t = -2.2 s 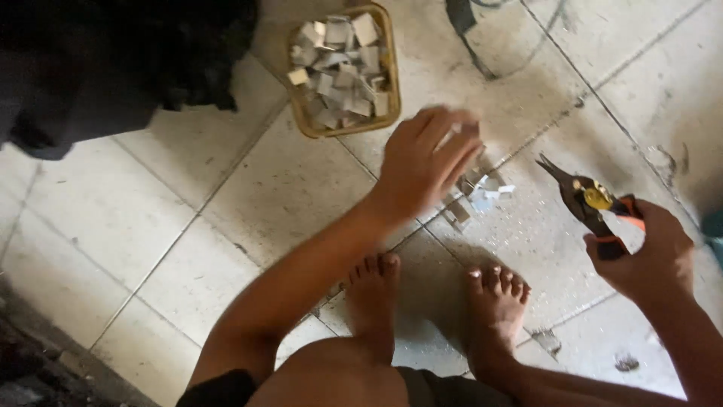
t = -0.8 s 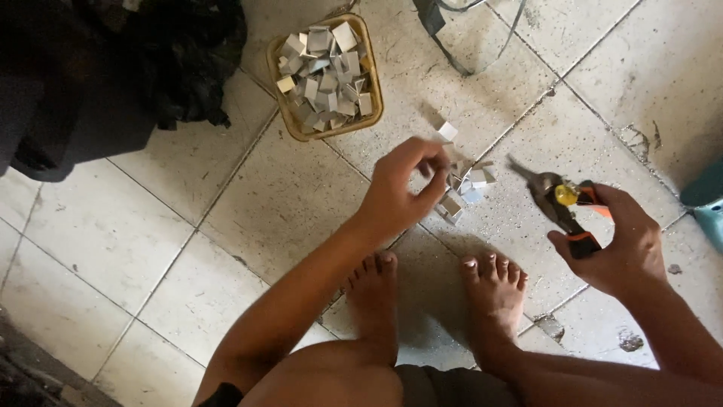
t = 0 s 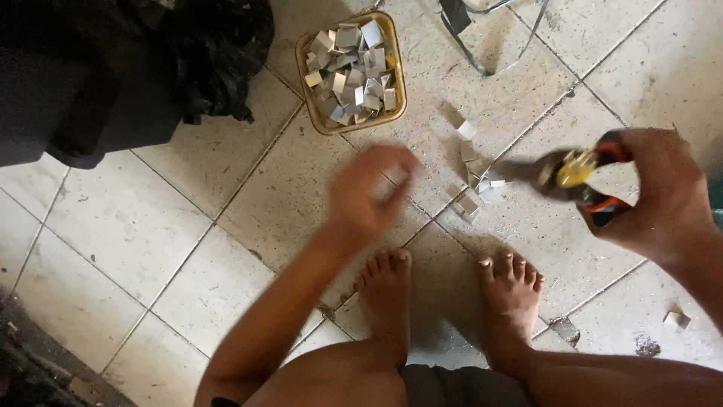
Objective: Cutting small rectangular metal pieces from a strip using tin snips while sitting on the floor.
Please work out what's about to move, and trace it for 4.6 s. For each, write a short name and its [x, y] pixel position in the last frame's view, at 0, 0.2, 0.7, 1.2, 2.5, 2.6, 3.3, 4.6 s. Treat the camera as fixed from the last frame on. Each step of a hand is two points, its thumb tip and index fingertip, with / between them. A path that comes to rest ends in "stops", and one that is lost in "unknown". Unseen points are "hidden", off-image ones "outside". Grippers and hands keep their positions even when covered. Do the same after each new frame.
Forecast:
tin snips with orange and black handles: [571, 176] [597, 172] [593, 207] [565, 188] [564, 158] [574, 169] [549, 246] [529, 266]
small metal piece: [467, 130] [467, 130] [470, 143] [475, 162] hidden hidden hidden hidden
left hand: [409, 173]/[414, 162] [371, 74]/[362, 58] [457, 131]/[458, 127] [467, 176]/[467, 169] [382, 112]/[386, 114] [361, 77]/[363, 70] [461, 171]/[469, 157] [446, 164]/[447, 152]
right hand: [596, 199]/[606, 149] [601, 204]/[635, 154] [592, 241]/[624, 193] [586, 225]/[607, 163] [581, 194]/[587, 142] [577, 206]/[590, 152] [533, 283]/[545, 245] [520, 295]/[537, 262]

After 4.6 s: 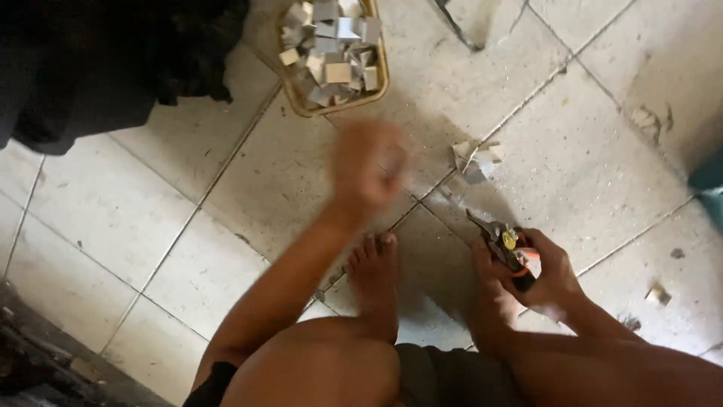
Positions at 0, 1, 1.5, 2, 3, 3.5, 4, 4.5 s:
tin snips with orange and black handles: [504, 244] [506, 204] [539, 178] [522, 231] [527, 201] [521, 204] [519, 205] [514, 206]
small metal piece: hidden hidden hidden hidden [451, 174] [438, 178] [444, 179] [441, 192]
left hand: [401, 144]/[400, 132] [426, 192]/[427, 179] [377, 137]/[377, 140] [455, 140]/[457, 128] [446, 177]/[449, 163] [444, 190]/[454, 169] [442, 190]/[452, 155] [440, 203]/[448, 160]
right hand: [495, 272]/[511, 239] [545, 236]/[536, 179] [560, 210]/[561, 170] [519, 263]/[529, 225] [535, 239]/[548, 187] [547, 243]/[551, 186] [551, 243]/[552, 187] [558, 237]/[548, 170]

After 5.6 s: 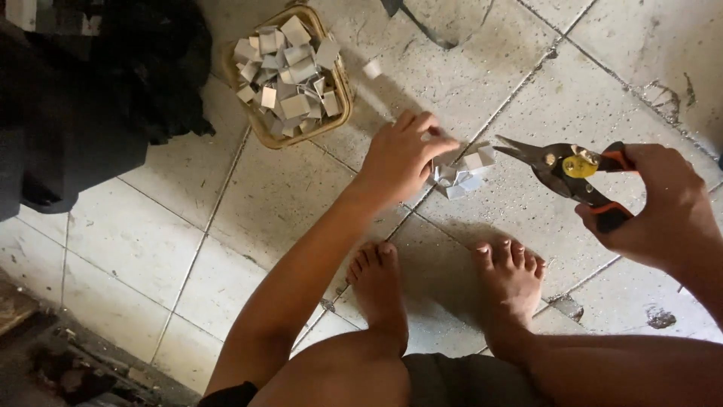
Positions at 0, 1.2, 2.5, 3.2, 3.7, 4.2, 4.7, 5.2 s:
tin snips with orange and black handles: [571, 172] [537, 191] [571, 187] [581, 213] [556, 208] [516, 211] [557, 191] [557, 201]
small metal piece: hidden hidden hidden hidden [431, 196] [411, 222] hidden hidden
left hand: [430, 155]/[451, 143] [438, 211]/[439, 201] [301, 121]/[296, 113] [448, 170]/[449, 141] [426, 192]/[436, 177] [411, 230]/[396, 171] [272, 136]/[262, 132] [390, 190]/[386, 170]
right hand: [594, 210]/[613, 155] [586, 202]/[587, 164] [605, 219]/[607, 169] [607, 254]/[630, 197] [588, 252]/[602, 195] [572, 243]/[563, 185] [600, 224]/[604, 172] [590, 236]/[603, 187]

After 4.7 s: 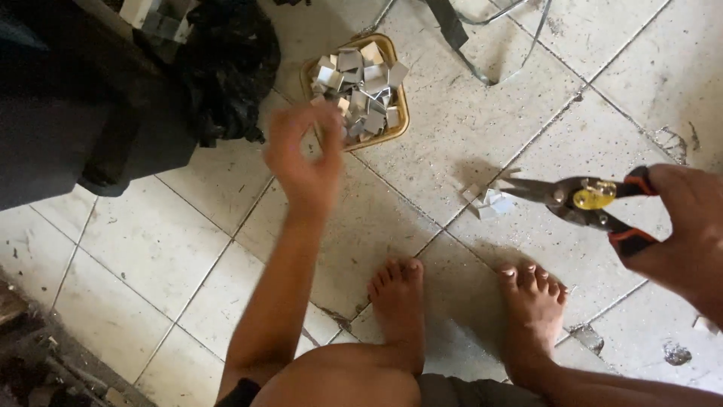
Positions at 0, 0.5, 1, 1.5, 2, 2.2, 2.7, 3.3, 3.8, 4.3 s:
tin snips with orange and black handles: [586, 201] [581, 215] [583, 218] [534, 224] [561, 194] [565, 198] [634, 187] [621, 194] [614, 199] [557, 211]
small metal piece: hidden hidden [477, 196] [461, 205] [361, 117] [318, 78] hidden hidden hidden hidden
small metal piece: hidden hidden hidden hidden hidden hidden [474, 182] [484, 191] [467, 192] [442, 196]
left hand: [345, 123]/[341, 116] [432, 191]/[433, 170] [469, 197]/[473, 190] [455, 216]/[449, 205] [381, 168]/[370, 166] [325, 87]/[313, 83] [473, 194]/[472, 172] [485, 199]/[486, 176] [479, 197]/[482, 182] [455, 213]/[462, 183]
right hand: [627, 234]/[632, 183] [613, 249]/[625, 202] [605, 251]/[625, 203] [568, 265]/[570, 199] [590, 225]/[592, 174] [599, 236]/[606, 178] [633, 231]/[674, 177] [625, 238]/[665, 182] [622, 242]/[660, 184] [589, 248]/[601, 191]

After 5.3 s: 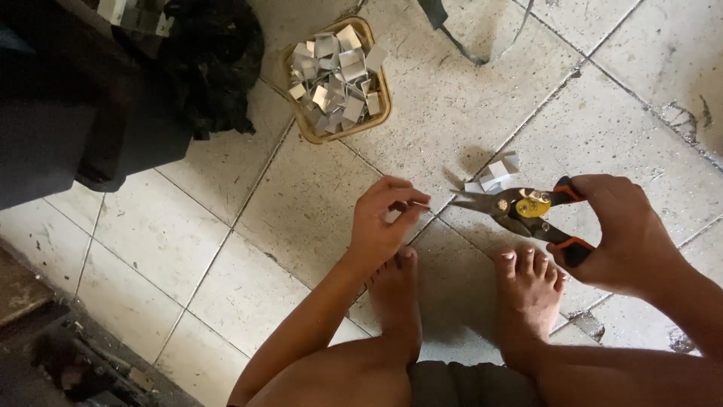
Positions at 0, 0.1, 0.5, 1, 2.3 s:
tin snips with orange and black handles: [525, 211] [521, 215] [516, 225] [575, 184] [546, 211]
small metal piece: [420, 205] [420, 205] [427, 223] hidden hidden
small metal piece: [498, 170] [498, 170] [498, 170] [498, 170] [477, 195]
left hand: [422, 210]/[425, 202] [425, 213]/[425, 204] [427, 229]/[426, 222] [333, 97]/[321, 82] [463, 200]/[469, 190]
right hand: [566, 251]/[564, 192] [564, 255]/[558, 194] [573, 242]/[560, 205] [616, 222]/[627, 167] [589, 252]/[585, 188]

